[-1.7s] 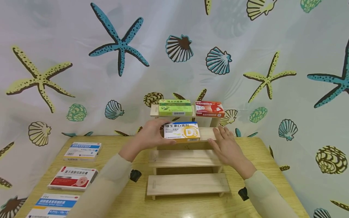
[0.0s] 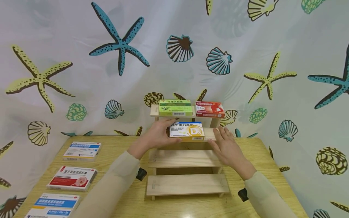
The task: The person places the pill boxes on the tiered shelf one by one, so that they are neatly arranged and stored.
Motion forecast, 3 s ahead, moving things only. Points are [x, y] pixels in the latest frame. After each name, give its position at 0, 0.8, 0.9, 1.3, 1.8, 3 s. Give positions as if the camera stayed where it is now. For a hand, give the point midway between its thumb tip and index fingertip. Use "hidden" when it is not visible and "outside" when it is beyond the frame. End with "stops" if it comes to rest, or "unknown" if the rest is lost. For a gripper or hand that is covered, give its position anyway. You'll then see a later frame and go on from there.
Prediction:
left hand: [170, 127] [171, 127] [171, 127] [170, 127] [158, 128] [97, 150]

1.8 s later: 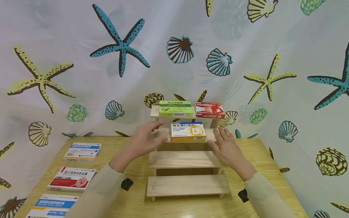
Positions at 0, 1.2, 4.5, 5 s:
left hand: [159, 129] [97, 151] unknown

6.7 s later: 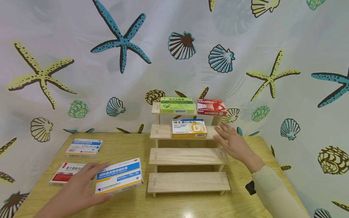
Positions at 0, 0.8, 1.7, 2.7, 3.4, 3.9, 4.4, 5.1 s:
blue and white pill box with yellow stripe: [119, 176] [155, 165] [187, 162] [208, 160] [210, 157] stops
left hand: [111, 172] [142, 160] [170, 157] [189, 155] [192, 151] [190, 151] [181, 150] [158, 152]

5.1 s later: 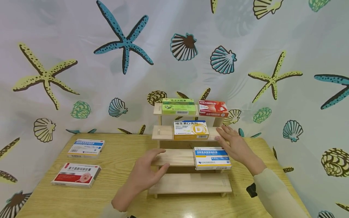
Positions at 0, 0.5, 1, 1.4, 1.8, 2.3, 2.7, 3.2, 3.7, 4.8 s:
left hand: [160, 153] [145, 151] [126, 150] [107, 152] [93, 156] [76, 159] [73, 160] [76, 163] [78, 166] [74, 173]

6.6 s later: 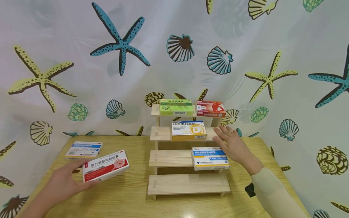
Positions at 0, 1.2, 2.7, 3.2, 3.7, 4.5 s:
white and red pill box: [106, 167] [129, 167] [163, 160] [167, 158] [170, 159] hidden
left hand: [94, 164] [115, 164] [146, 155] [150, 153] [153, 154] unknown

